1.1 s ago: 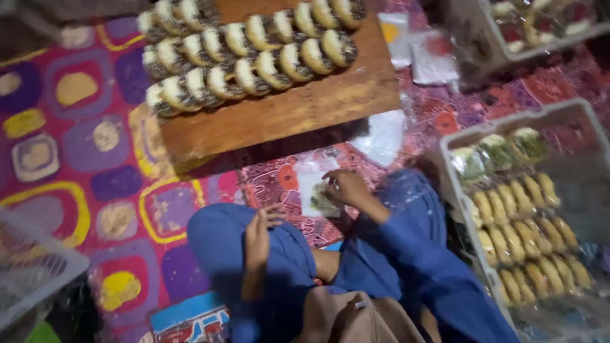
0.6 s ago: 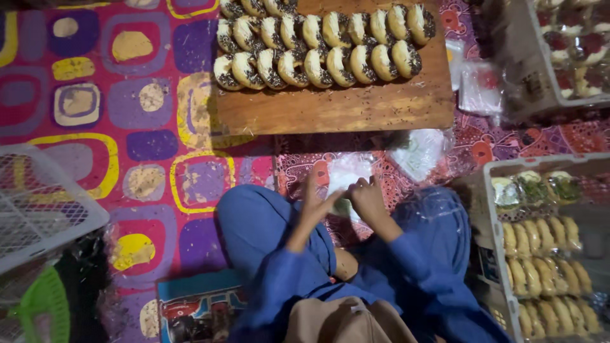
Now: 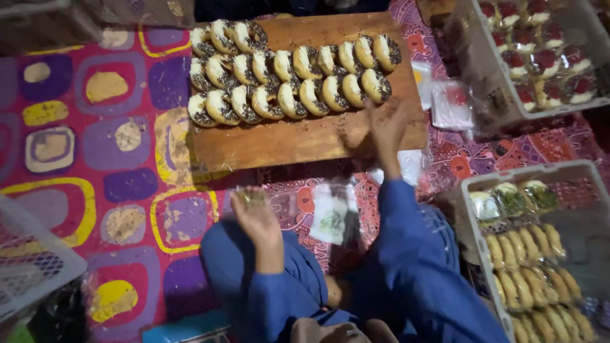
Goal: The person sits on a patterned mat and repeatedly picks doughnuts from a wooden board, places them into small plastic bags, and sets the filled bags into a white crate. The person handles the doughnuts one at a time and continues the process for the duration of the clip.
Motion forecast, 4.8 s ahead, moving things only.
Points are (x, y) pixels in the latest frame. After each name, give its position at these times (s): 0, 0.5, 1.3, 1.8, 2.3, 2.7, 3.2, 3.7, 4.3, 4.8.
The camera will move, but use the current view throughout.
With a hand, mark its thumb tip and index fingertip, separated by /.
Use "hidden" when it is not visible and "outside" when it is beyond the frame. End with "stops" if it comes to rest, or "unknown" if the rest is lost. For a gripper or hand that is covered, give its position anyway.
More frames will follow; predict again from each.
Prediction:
doughnut with cream and chocolate sprinkles: (376, 86) (401, 115) (333, 236) (300, 220) (372, 284) (353, 262) (295, 268) (295, 259) (289, 204) (294, 193)
small clear plastic bag with green print: (252, 201) (246, 225) (301, 215) (293, 220) (371, 282) (351, 276) (297, 263) (294, 254) (290, 206) (294, 193)
small clear plastic bag with green print: (333, 213) (333, 213) (333, 213) (333, 213) (333, 213) (333, 213) (333, 213) (333, 213) (336, 219) (354, 205)
left hand: (237, 195)/(244, 190) (223, 225)/(236, 214) (278, 217)/(295, 197) (296, 231)/(298, 198) (360, 263)/(349, 255) (348, 281)/(350, 267) (278, 247)/(278, 246) (268, 228)/(271, 232) (274, 207)/(271, 212) (369, 231)/(375, 219)
right hand: (366, 110)/(384, 106) (402, 137)/(441, 98) (331, 252)/(378, 206) (330, 248)/(351, 203) (382, 252)/(376, 214) (367, 260)/(370, 255) (320, 247)/(316, 232) (322, 239)/(318, 223) (338, 211)/(343, 201) (351, 226)/(353, 202)

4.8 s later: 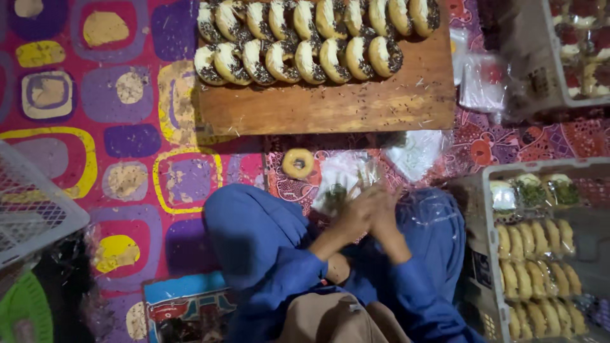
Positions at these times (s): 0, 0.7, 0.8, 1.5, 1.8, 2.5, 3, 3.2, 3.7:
doughnut with cream and chocolate sprinkles: (385, 56) (400, 61) (408, 75) (368, 215) (326, 215) (370, 283) (393, 287) (326, 328) (268, 241)
small clear plastic bag with green print: (363, 181) (292, 171) (279, 176) (302, 191) (328, 231) (375, 311) outside outside (266, 259)
left hand: (376, 211)/(384, 198) (258, 168)/(272, 160) (249, 173)/(262, 165) (267, 174)/(289, 158) (296, 192)/(298, 167) (348, 224)/(356, 217) (367, 274)/(367, 267) (309, 267)/(305, 265) (250, 224)/(252, 222)
right hand: (357, 202)/(363, 178) (386, 73)/(427, 48) (400, 91)/(441, 55) (356, 226)/(415, 177) (322, 228)/(364, 177) (374, 251)/(362, 220) (375, 259)/(380, 257) (406, 180)/(409, 168) (300, 226)/(299, 201)

